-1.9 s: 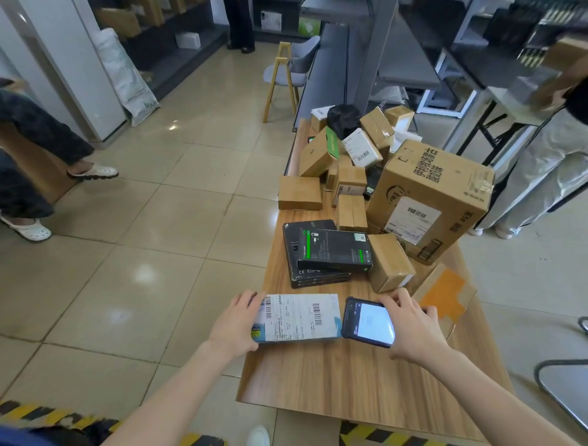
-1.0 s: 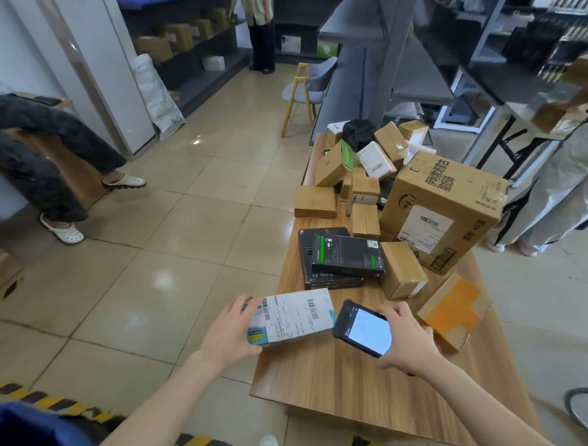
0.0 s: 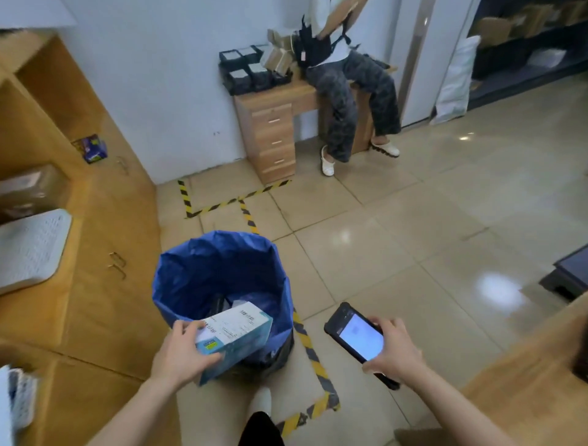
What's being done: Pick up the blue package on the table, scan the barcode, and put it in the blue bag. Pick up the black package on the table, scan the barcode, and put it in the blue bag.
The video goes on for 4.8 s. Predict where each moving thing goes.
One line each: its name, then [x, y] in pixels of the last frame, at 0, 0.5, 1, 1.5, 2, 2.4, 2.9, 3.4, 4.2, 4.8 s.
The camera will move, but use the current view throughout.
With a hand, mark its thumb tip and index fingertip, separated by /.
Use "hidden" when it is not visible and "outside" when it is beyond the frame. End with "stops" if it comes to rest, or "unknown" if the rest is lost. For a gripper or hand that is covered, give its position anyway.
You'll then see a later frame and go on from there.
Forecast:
blue box with white label: [233, 337] [204, 276] [205, 304] [212, 324] [215, 320] [217, 307] hidden hidden hidden hidden
black handheld barcode scanner: [359, 337] [265, 283] [245, 302] [246, 319] [248, 324] [246, 311] [271, 283] [440, 340] outside outside
left hand: [224, 352]/[206, 322] [202, 284]/[189, 270] [203, 315]/[198, 298] [214, 333]/[208, 320] [221, 333]/[213, 320] [214, 314]/[211, 307] [230, 276]/[230, 274] [355, 293]/[362, 288] outside outside
right hand: [362, 366]/[369, 316] [258, 298]/[274, 280] [239, 312]/[254, 297] [241, 328]/[254, 315] [243, 334]/[257, 320] [240, 321]/[255, 306] [262, 297]/[282, 278] [420, 363]/[461, 334] outside outside

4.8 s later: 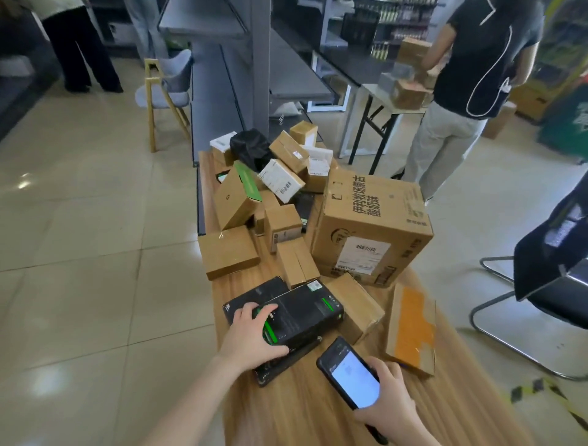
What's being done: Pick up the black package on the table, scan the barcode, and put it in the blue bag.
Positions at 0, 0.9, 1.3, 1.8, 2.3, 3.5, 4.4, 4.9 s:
black handheld barcode scanner: [353, 377] [336, 351] [336, 353] [352, 340] [353, 344] outside outside outside
black box with green stripes: [300, 313] [278, 308] [276, 315] [269, 321] [264, 324] hidden hidden outside
left hand: [288, 349]/[275, 304] [262, 312]/[258, 293] [275, 343]/[255, 299] [243, 350]/[248, 296] [235, 353]/[245, 300] unknown
right hand: [346, 408]/[366, 356] [329, 382]/[345, 330] [331, 385]/[348, 331] [357, 362]/[358, 307] [358, 370]/[357, 309] outside unknown

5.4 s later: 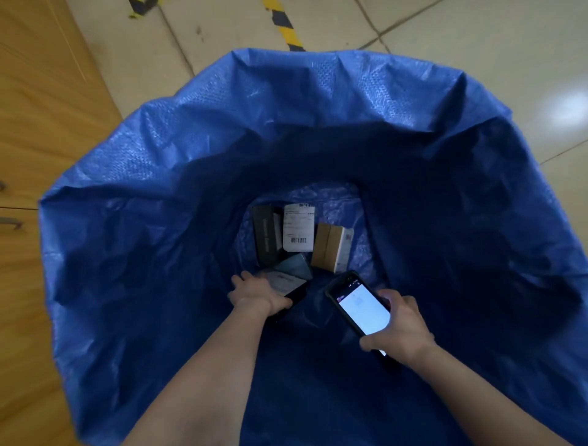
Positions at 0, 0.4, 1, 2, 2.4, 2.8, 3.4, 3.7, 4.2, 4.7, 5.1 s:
black handheld barcode scanner: [362, 309] [369, 309] [512, 414] hidden hidden hidden hidden hidden hidden hidden hidden
black box with green stripes: [279, 287] [290, 277] [306, 317] hidden hidden hidden hidden hidden hidden hidden hidden
left hand: [291, 302]/[260, 274] [292, 282]/[261, 269] [294, 308]/[283, 287] unknown
right hand: [360, 345]/[377, 292] [367, 345]/[382, 290] outside/[531, 358] unknown

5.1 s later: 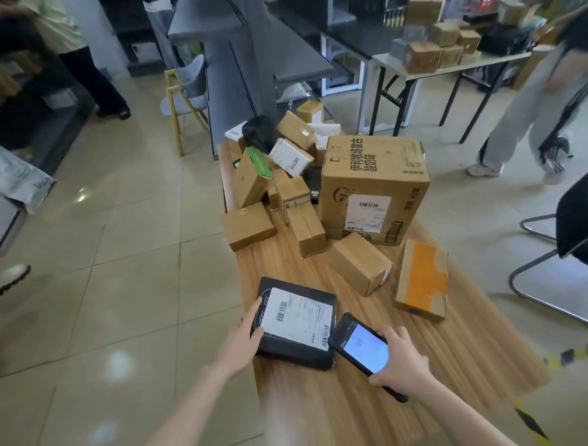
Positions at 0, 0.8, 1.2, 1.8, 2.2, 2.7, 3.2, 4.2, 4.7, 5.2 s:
black handheld barcode scanner: [364, 348] [360, 345] [355, 350] [386, 369] [405, 366] [407, 350] [390, 348] [271, 357] outside outside
flat square black box: [294, 322] [298, 320] [286, 321] [316, 332] [330, 323] [331, 317] [313, 318] [177, 401] outside outside
left hand: [262, 325]/[262, 295] [281, 316]/[276, 291] [281, 355]/[270, 334] [285, 352]/[307, 305] [326, 361]/[317, 305] [317, 349]/[316, 301] [301, 353]/[298, 305] outside/[145, 422] outside outside
right hand: [362, 378]/[375, 325] [357, 373]/[374, 325] [354, 383]/[366, 332] [386, 399]/[400, 347] [402, 399]/[416, 342] [416, 378]/[418, 322] [395, 380]/[403, 321] [281, 386]/[274, 330] outside outside

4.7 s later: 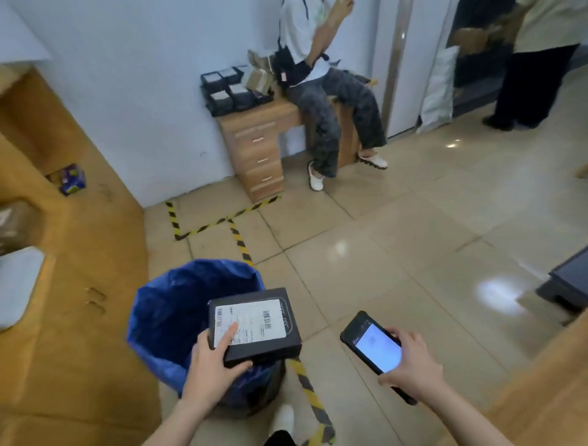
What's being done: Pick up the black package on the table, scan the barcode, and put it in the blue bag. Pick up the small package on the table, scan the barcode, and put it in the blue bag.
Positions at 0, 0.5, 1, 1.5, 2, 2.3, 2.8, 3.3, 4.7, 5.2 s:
black handheld barcode scanner: [376, 348] [251, 310] [228, 324] [235, 336] [238, 333] [237, 330] [240, 293] [356, 286] outside outside
flat square black box: [254, 326] [172, 309] [189, 318] [207, 320] [211, 322] stops
left hand: [249, 364]/[234, 324] [169, 329]/[160, 301] [186, 336]/[186, 312] [206, 336]/[207, 315] [210, 343]/[216, 323] [203, 339]/[208, 321] [201, 302]/[206, 289] [302, 267]/[314, 253] outside outside
right hand: [377, 378]/[386, 330] [247, 329]/[261, 300] [220, 337]/[238, 318] [228, 346]/[244, 332] [232, 343]/[247, 329] [230, 342]/[245, 326] [232, 305]/[250, 286] [342, 301]/[373, 280] outside outside

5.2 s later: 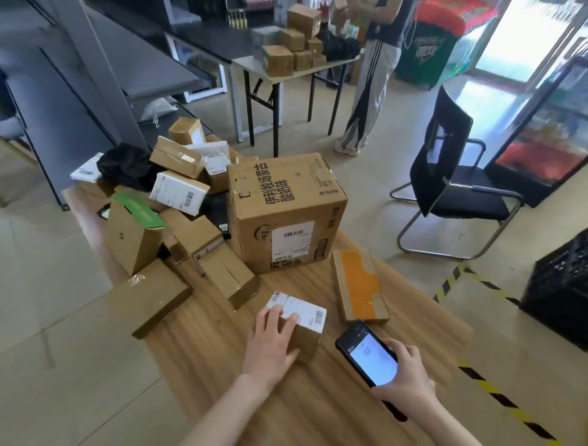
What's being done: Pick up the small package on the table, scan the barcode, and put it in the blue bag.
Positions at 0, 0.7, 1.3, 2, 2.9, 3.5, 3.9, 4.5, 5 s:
black handheld barcode scanner: [370, 359] [382, 376] [371, 366] [347, 362] outside hidden hidden outside outside
small brown cardboard box: [294, 324] [299, 330] [281, 332] [256, 349] hidden hidden hidden outside outside
left hand: [300, 351]/[294, 317] [278, 351]/[293, 300] [263, 344]/[277, 305] [244, 382]/[240, 328] unknown
right hand: [368, 390]/[381, 340] [385, 411]/[394, 344] [382, 395]/[383, 332] [356, 397]/[353, 327] outside unknown

